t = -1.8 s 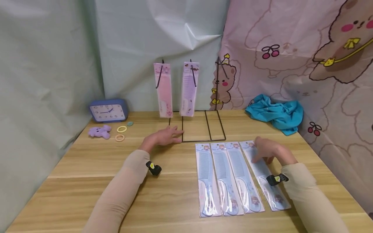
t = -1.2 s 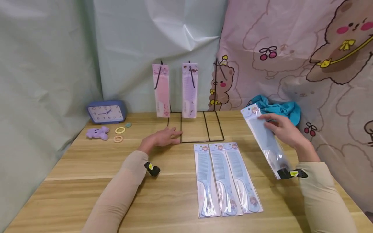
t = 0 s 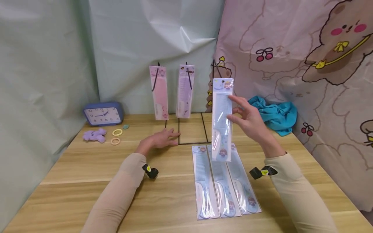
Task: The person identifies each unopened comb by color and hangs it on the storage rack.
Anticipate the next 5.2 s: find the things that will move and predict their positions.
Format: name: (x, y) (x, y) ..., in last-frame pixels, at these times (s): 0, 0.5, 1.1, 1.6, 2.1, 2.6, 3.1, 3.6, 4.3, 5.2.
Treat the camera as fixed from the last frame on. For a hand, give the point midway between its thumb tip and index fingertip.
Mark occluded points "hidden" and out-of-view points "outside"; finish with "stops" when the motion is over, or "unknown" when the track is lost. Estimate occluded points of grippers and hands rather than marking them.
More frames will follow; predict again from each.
packaged blue comb: (222, 120) (218, 105) (212, 96) (211, 89) stops
packaged blue comb: (240, 177) (240, 177) (240, 177) (240, 177) (240, 177) (240, 177) (239, 177) (243, 175) (249, 160) (239, 131)
right hand: (223, 106) (218, 93) (211, 89) (212, 95) (222, 117) (225, 151) (228, 161) (231, 162) (238, 146) (238, 121)

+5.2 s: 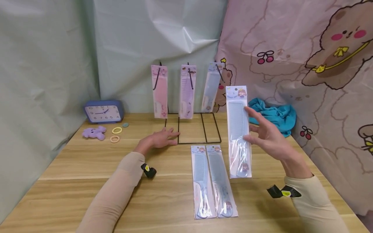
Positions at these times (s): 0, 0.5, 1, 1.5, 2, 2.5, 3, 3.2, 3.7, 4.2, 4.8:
packaged blue comb: (239, 131) (228, 125) (223, 116) (217, 103) (213, 96) (213, 95) (213, 90) stops
right hand: (238, 122) (229, 118) (223, 110) (217, 98) (212, 92) (211, 93) (212, 97) (212, 101) (212, 124) (218, 143) (212, 159)

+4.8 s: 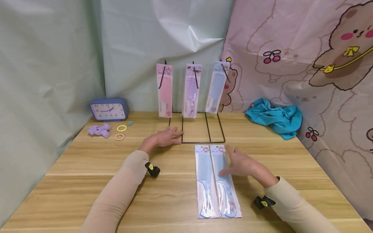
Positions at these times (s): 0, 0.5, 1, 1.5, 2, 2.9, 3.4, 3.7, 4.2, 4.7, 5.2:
packaged blue comb: (224, 180) (227, 180) (245, 174) (244, 150) (240, 127) (229, 120) (227, 119) (228, 115) (222, 104) (219, 96) (218, 95)
right hand: (216, 158) (217, 161) (233, 160) (237, 137) (236, 124) (227, 118) (226, 117) (224, 112) (220, 99) (216, 93) (214, 93)

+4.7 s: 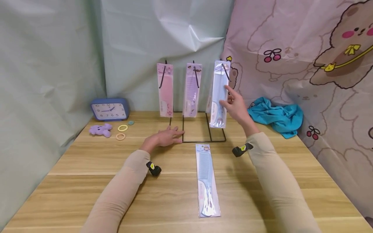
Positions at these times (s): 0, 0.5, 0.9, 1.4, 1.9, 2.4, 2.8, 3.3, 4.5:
packaged blue comb: (207, 179) (207, 179) (207, 179) (207, 179) (207, 179) (207, 179) (207, 179) (207, 179) (220, 172)
right hand: (217, 92) (214, 92) (213, 93) (211, 98) (212, 113) (211, 127) (203, 145) (195, 160) (209, 165)

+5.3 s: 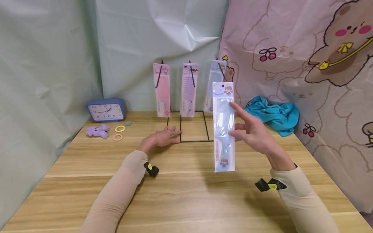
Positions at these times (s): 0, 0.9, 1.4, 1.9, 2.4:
packaged blue comb: (224, 127) (223, 116) (218, 101) (215, 95) hidden
right hand: (224, 118) (223, 107) (217, 94) (214, 88) unknown

